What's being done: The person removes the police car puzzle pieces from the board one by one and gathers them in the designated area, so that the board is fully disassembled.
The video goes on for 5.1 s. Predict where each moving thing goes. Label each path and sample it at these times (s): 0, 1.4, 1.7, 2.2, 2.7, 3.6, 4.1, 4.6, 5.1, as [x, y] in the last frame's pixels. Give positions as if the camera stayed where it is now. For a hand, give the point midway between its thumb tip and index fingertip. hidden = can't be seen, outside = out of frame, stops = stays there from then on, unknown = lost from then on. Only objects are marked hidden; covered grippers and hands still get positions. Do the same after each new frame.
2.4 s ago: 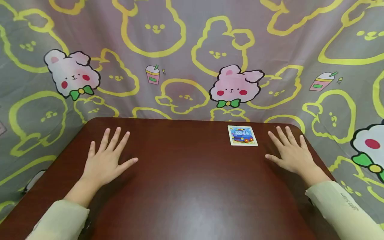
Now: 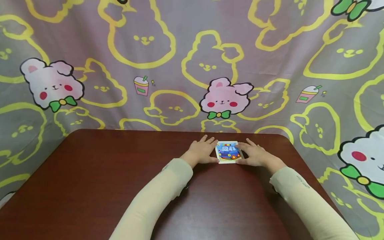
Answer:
police car puzzle board: [229, 152] [214, 168] [208, 172] [197, 179] [185, 187] [175, 195] stops
blue corner puzzle piece with rainbow: [221, 146] [205, 160] [199, 163] [188, 170] [176, 178] [165, 183] stops
puzzle piece with siren lights: [228, 145] [214, 160] [208, 163] [197, 170] [186, 176] [176, 183] stops
light blue corner puzzle piece: [235, 146] [222, 161] [217, 164] [206, 170] [195, 177] [185, 182] hidden hidden hidden
dark blue puzzle piece with headlight: [221, 152] [205, 168] [199, 171] [188, 180] [176, 188] [165, 195] stops
left hand: [219, 151] [203, 168] [197, 172] [184, 182] [171, 190] [160, 193] stops
right hand: [235, 154] [224, 171] [219, 175] [208, 182] [197, 190] [185, 189] [172, 184] [168, 187] [167, 186]

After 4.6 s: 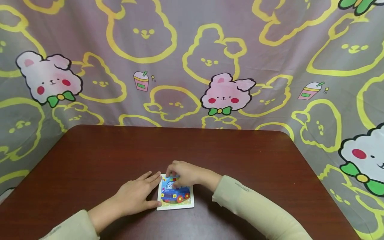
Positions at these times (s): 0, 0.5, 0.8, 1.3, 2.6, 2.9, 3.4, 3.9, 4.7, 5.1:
blue corner puzzle piece with rainbow: [166, 181] [165, 180] [165, 180] [165, 179] [164, 179] [167, 177] [178, 175] [195, 168] [207, 174] [207, 173]
right hand: [169, 183] [167, 183] [167, 183] [167, 179] [165, 178] [167, 175] [178, 173] [194, 166] [207, 171] [210, 167]

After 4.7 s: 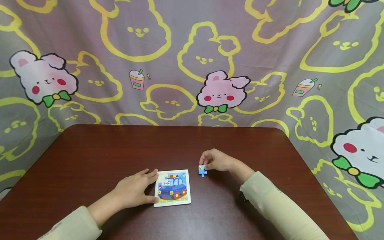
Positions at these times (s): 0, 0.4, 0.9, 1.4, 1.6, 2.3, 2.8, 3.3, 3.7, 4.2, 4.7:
right hand: [203, 168] [206, 164] [187, 168] [170, 178] [169, 180] [168, 181] [168, 181] [169, 178] [169, 176] [170, 175] [175, 173]

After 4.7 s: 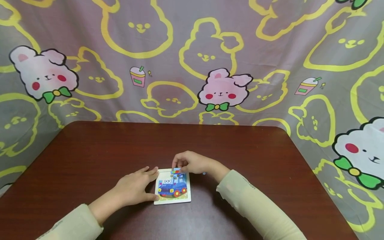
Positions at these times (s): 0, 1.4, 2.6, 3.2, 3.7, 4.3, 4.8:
puzzle piece with siren lights: [177, 171] [214, 164] [217, 168] stops
right hand: [176, 171] [213, 163] [214, 163] [189, 168] [178, 176] [179, 180] [179, 180]

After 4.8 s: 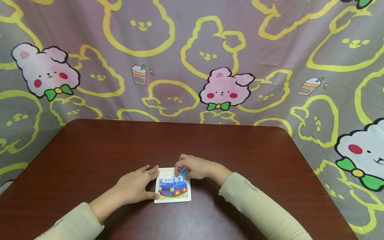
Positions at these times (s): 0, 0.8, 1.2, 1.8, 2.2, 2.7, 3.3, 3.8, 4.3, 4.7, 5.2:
light blue corner puzzle piece: [183, 173] [182, 172] [182, 171] [190, 165] [199, 160] [215, 159] [232, 163] [232, 168] stops
right hand: [180, 179] [179, 174] [179, 172] [187, 164] [196, 160] [213, 157] [230, 162] [230, 166] [235, 165] [221, 164] [189, 168]

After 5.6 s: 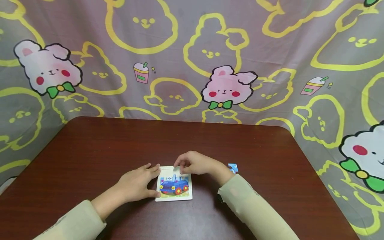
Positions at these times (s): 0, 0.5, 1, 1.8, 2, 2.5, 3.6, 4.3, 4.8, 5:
dark blue puzzle piece with headlight: [164, 183] [164, 183] [164, 183] [166, 182] [166, 182] [165, 183] [169, 182] [195, 174] [206, 179] [210, 180]
right hand: [177, 172] [171, 178] [170, 181] [170, 181] [169, 181] [167, 180] [171, 178] [197, 171] [209, 176] [212, 177]

